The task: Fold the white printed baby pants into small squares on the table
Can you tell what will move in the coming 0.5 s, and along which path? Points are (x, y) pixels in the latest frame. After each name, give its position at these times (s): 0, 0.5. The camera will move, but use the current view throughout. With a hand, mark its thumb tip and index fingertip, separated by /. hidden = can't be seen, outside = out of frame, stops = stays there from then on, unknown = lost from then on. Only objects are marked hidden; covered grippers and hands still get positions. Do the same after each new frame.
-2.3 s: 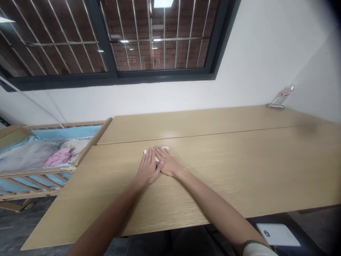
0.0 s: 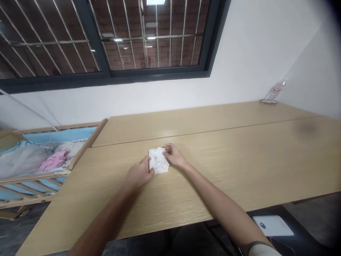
left hand: (151, 168)/(151, 160) (170, 181)/(169, 172)
right hand: (163, 151)/(164, 145) (151, 171)/(143, 165)

